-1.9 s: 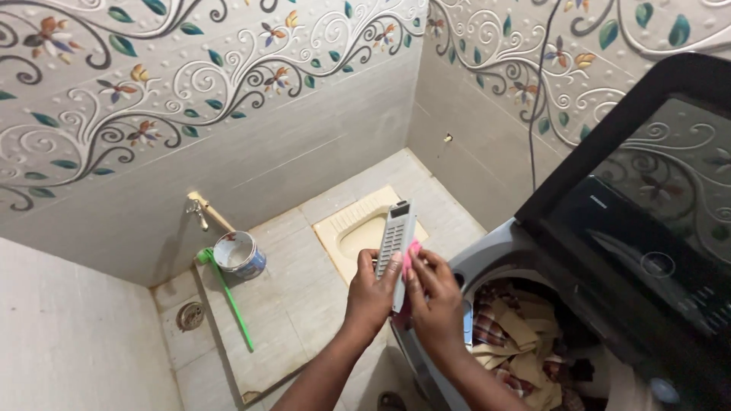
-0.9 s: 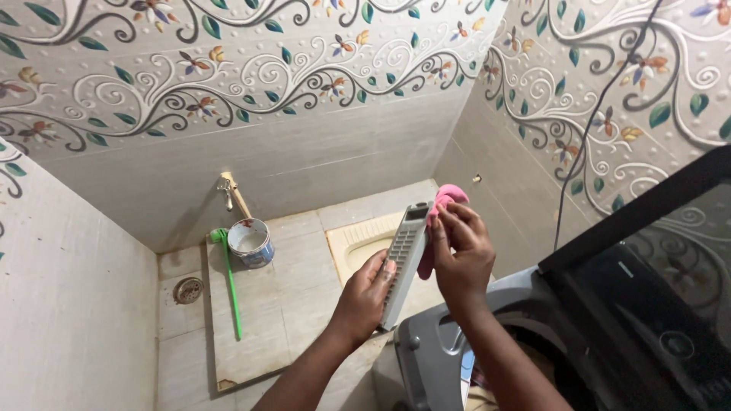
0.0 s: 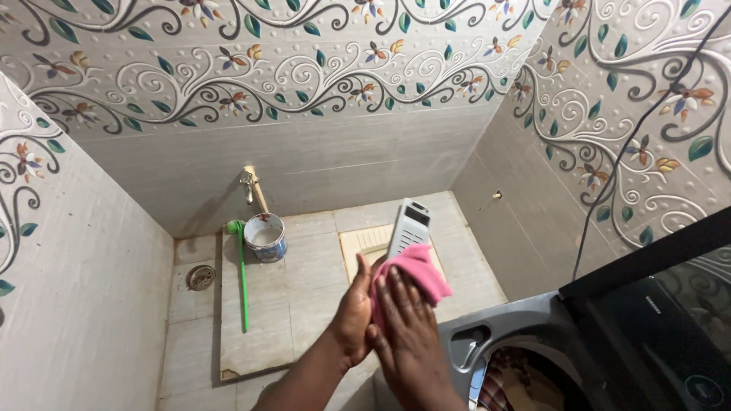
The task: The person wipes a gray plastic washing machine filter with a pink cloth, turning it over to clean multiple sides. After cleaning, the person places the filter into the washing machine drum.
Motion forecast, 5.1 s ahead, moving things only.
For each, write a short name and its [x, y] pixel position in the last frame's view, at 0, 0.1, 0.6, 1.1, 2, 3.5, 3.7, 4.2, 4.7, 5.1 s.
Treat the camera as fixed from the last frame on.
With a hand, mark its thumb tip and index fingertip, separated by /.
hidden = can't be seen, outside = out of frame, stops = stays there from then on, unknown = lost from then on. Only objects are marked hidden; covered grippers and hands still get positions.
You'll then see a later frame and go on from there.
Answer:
gray plastic washing machine filter: [404, 245] [413, 235] [427, 297] [404, 279] [395, 272] [405, 294] [411, 301] [407, 278] [391, 253] [389, 243]
pink cloth: [413, 274] [414, 266] [453, 244] [479, 267] [409, 284] [437, 261] [460, 242] [447, 255] [414, 266] [423, 271]
left hand: [353, 257]/[410, 262] [362, 261]/[418, 269] [412, 293]/[422, 282] [378, 273]/[410, 271] [380, 264]/[402, 260] [398, 276]/[413, 288] [405, 282]/[417, 282] [395, 260]/[415, 259] [379, 236]/[397, 234] [377, 230]/[393, 228]
right hand: [371, 327]/[385, 279] [383, 311]/[396, 266] [458, 246]/[460, 214] [511, 260]/[491, 244] [410, 275]/[410, 258] [442, 257]/[448, 241] [469, 234]/[474, 221] [453, 244]/[457, 225] [407, 272]/[410, 262] [428, 284]/[426, 262]

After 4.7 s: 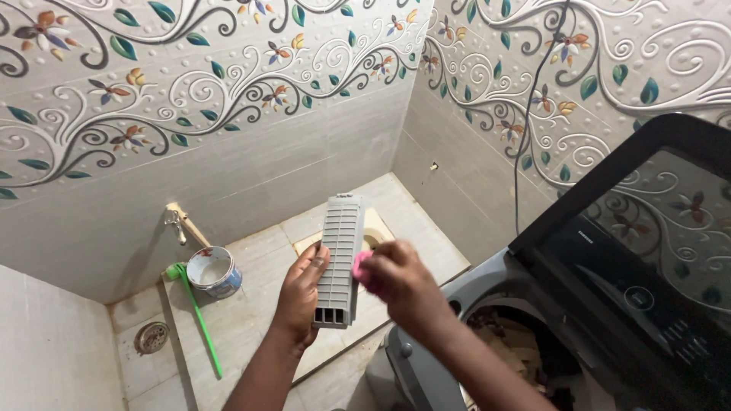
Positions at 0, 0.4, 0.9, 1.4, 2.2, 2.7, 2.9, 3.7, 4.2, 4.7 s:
gray plastic washing machine filter: [339, 261] [336, 251] [348, 268] [355, 274] [368, 239] [368, 273] [360, 240] [358, 248] [357, 252] [331, 243]
pink cloth: [364, 269] [374, 272] [382, 253] [416, 209] [362, 269] [427, 208] [355, 270] [372, 224] [369, 229] [348, 308]
left hand: [323, 248]/[341, 239] [319, 242]/[336, 234] [336, 252]/[355, 247] [343, 258]/[357, 247] [339, 257]/[377, 255] [340, 262]/[373, 264] [324, 256]/[372, 259] [359, 281]/[352, 244] [331, 260]/[350, 223] [316, 248]/[326, 231]
right hand: [360, 277]/[360, 266] [383, 283]/[374, 263] [397, 261]/[375, 255] [418, 214]/[416, 197] [359, 283]/[359, 259] [434, 205]/[437, 196] [358, 283]/[363, 261] [368, 210]/[379, 204] [365, 201]/[378, 190] [338, 293]/[349, 273]

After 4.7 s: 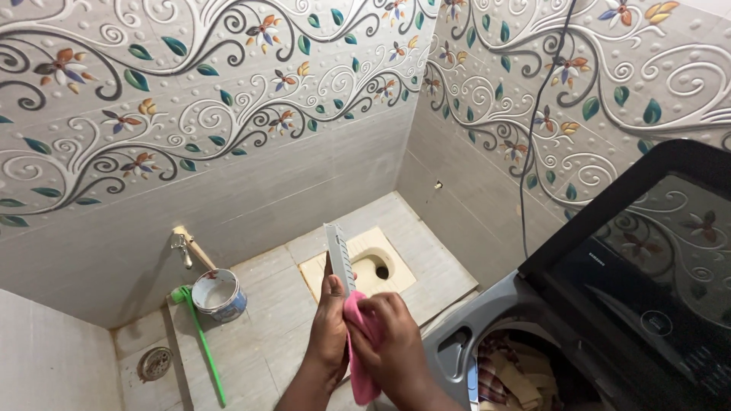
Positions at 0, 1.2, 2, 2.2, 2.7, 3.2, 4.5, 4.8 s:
gray plastic washing machine filter: [342, 274] [389, 320] [348, 263] [373, 288] [373, 314] [375, 314] [371, 315] [368, 320]
pink cloth: [361, 342] [394, 242] [357, 311] [386, 277] [424, 254] [404, 281] [406, 292] [413, 264]
left hand: [327, 280]/[336, 261] [372, 304]/[394, 295] [327, 281]/[350, 268] [366, 298]/[380, 283] [366, 303]/[379, 290] [370, 307]/[374, 280] [367, 310]/[368, 276] [365, 317]/[364, 285]
right hand: [350, 327]/[361, 306] [402, 223]/[407, 204] [363, 324]/[364, 286] [388, 279]/[400, 244] [451, 236]/[443, 224] [397, 247]/[400, 239] [399, 269]/[404, 266] [406, 237]/[411, 226]

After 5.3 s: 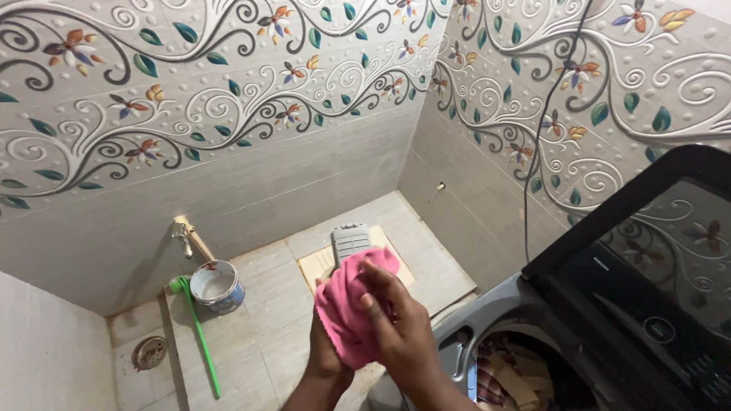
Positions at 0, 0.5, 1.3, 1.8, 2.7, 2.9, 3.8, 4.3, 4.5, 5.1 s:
gray plastic washing machine filter: [351, 242] [378, 252] [400, 249] [409, 248] [348, 328] [353, 313] [331, 302] [356, 293] [374, 304] [405, 332]
pink cloth: [352, 304] [374, 300] [401, 280] [409, 279] [369, 343] [369, 320] [358, 346] [369, 336] [387, 328] [425, 317]
left hand: [321, 281]/[357, 267] [340, 292]/[375, 276] [398, 301]/[376, 266] [433, 352]/[399, 298] [338, 274]/[369, 273] [324, 270]/[336, 258] [322, 283]/[334, 282] [342, 303]/[347, 274] [375, 318]/[367, 281] [405, 361]/[405, 313]
right hand: [360, 298]/[364, 268] [361, 314]/[393, 264] [396, 300]/[424, 267] [399, 288]/[432, 256] [351, 334]/[362, 293] [364, 321]/[366, 286] [365, 337]/[354, 323] [363, 329]/[373, 305] [381, 318]/[390, 300] [437, 301]/[422, 290]

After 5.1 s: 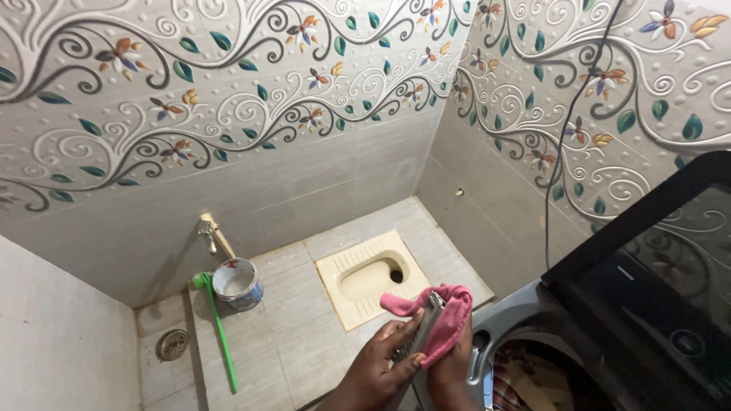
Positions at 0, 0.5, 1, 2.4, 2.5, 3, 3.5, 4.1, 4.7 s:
gray plastic washing machine filter: [423, 333] [417, 320] [429, 258] [370, 271] [360, 269] [340, 307] [334, 309] [321, 315] [320, 313]
pink cloth: [443, 320] [443, 308] [444, 260] [387, 304] [380, 303] [360, 333] [356, 334] [346, 342] [348, 342]
left hand: [423, 361]/[423, 314] [416, 331]/[409, 297] [437, 272]/[425, 245] [370, 273]/[374, 269] [360, 271]/[367, 268] [328, 270]/[336, 271] [321, 274]/[331, 276] [307, 284]/[316, 283] [299, 276]/[310, 276]
right hand: [456, 304]/[440, 293] [432, 296]/[419, 290] [442, 248]/[435, 236] [378, 297]/[375, 285] [372, 301]/[374, 283] [352, 344]/[356, 309] [348, 343]/[354, 315] [338, 349]/[343, 321] [340, 349]/[344, 323]

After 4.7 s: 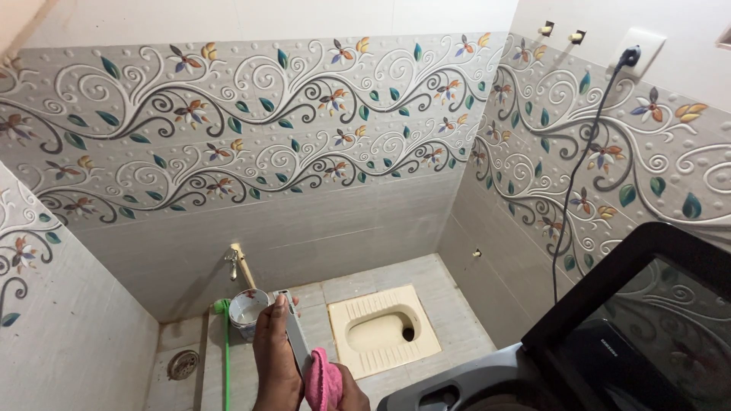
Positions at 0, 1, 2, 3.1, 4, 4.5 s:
gray plastic washing machine filter: [297, 342] [297, 338] [330, 335] [299, 353] [316, 347] [298, 349]
pink cloth: [323, 380] hidden [342, 363] [327, 389] [340, 382] [329, 392]
left hand: [278, 300]/[289, 303] [282, 301]/[292, 304] [322, 327]/[335, 330] [276, 316]/[293, 313] [298, 315]/[317, 314] [270, 310]/[287, 306]

